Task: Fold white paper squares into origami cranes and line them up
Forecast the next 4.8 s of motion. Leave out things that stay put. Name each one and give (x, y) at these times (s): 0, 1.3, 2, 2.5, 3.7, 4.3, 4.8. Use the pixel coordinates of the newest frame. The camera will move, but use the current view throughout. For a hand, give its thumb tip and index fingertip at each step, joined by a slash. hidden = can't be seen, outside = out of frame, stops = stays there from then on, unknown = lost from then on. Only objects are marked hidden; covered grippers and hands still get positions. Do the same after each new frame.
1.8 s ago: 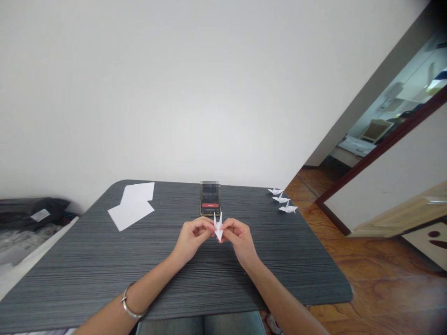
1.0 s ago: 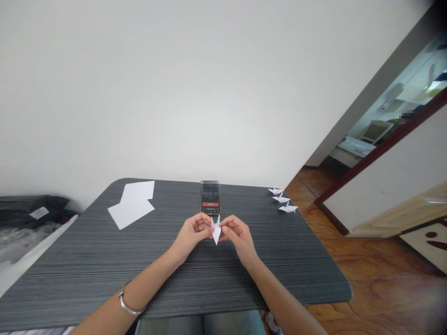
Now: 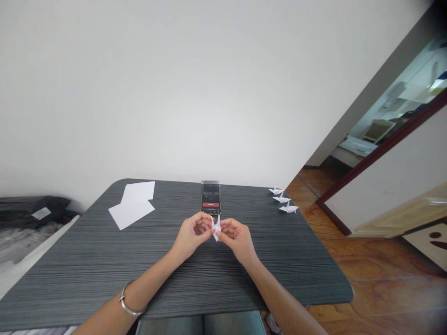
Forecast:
left hand: (216, 230)/(214, 223) (218, 232)/(218, 228) (219, 234)/(218, 230) (218, 232)/(215, 229) (218, 231)/(222, 229) stops
right hand: (215, 233)/(217, 227) (220, 227)/(218, 228) (219, 230)/(219, 225) (222, 227)/(220, 227) (223, 226)/(221, 228) (225, 227)/(226, 224) (224, 230)/(225, 231)

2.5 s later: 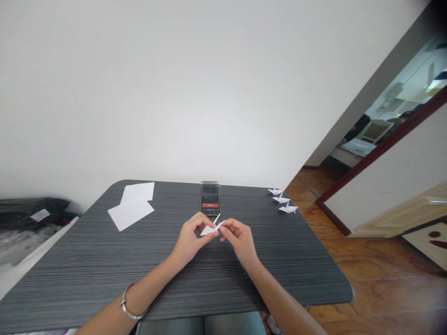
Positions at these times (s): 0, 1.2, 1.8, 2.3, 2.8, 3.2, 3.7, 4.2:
white origami crane: (212, 230) (214, 229) (216, 234) (215, 231) (215, 233) (219, 232) (220, 229) (221, 227)
left hand: (218, 232)/(215, 230) (217, 231)/(221, 229) (219, 230)/(220, 229) (218, 232)/(219, 230) (219, 234)/(217, 227) (218, 233)/(219, 222) (218, 228)/(213, 233) (216, 226)/(209, 233)
right hand: (221, 228)/(219, 228) (223, 227)/(221, 229) (224, 228)/(226, 225) (224, 231)/(225, 232) (222, 223)/(217, 230) (223, 225)/(221, 225) (224, 225)/(224, 231) (228, 222)/(231, 232)

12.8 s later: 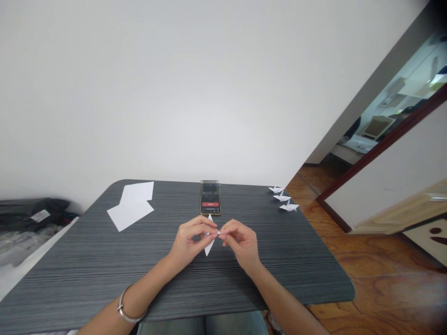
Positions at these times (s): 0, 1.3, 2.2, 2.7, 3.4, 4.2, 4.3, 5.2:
white origami crane: (210, 236) (210, 237) (210, 236) (209, 236) (209, 235) (209, 230) stops
left hand: (214, 236)/(218, 236) (216, 235)/(218, 238) (216, 232)/(218, 232) (216, 228)/(215, 234) (215, 227)/(214, 234) (212, 223)/(211, 228) (214, 226)/(213, 229) (207, 217)/(201, 230)
right hand: (221, 236)/(220, 235) (221, 234)/(223, 236) (220, 231)/(219, 235) (218, 231)/(218, 235) (217, 230)/(216, 235) (208, 235)/(203, 244) (209, 233)/(205, 242) (212, 234)/(217, 243)

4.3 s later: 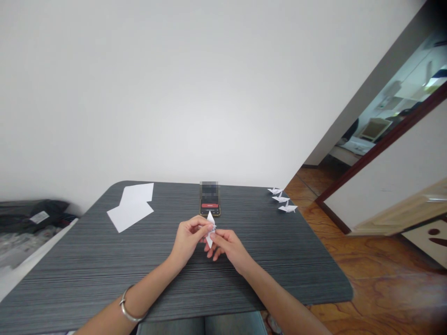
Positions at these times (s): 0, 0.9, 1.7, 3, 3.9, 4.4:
white origami crane: (210, 230) (209, 227) (208, 241) (215, 232) (217, 226) (253, 223)
left hand: (213, 227)/(212, 230) (206, 217)/(200, 230) (214, 226)/(206, 239) (213, 229)/(200, 239) (210, 223)/(203, 232) (201, 214)/(202, 223)
right hand: (209, 233)/(204, 242) (212, 234)/(216, 243) (219, 227)/(216, 235) (222, 226)/(227, 237) (226, 222)/(230, 231) (264, 221)/(267, 228)

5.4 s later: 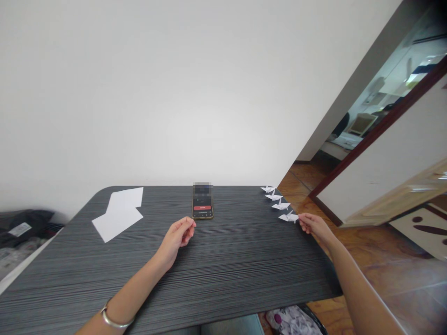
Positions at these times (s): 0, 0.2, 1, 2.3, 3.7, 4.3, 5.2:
white paper square: (117, 222) (117, 222) (117, 222) (117, 222) (117, 222) (116, 226) (187, 254)
left hand: (196, 219)/(195, 228) (196, 219)/(195, 228) (194, 219)/(195, 228) (191, 222)/(192, 230) (179, 219)/(182, 220) (124, 243)/(112, 226) (181, 290)/(188, 255)
right hand: (298, 217)/(301, 224) (297, 217)/(301, 224) (298, 216)/(300, 222) (302, 214)/(299, 213) (215, 224)/(214, 224) stops

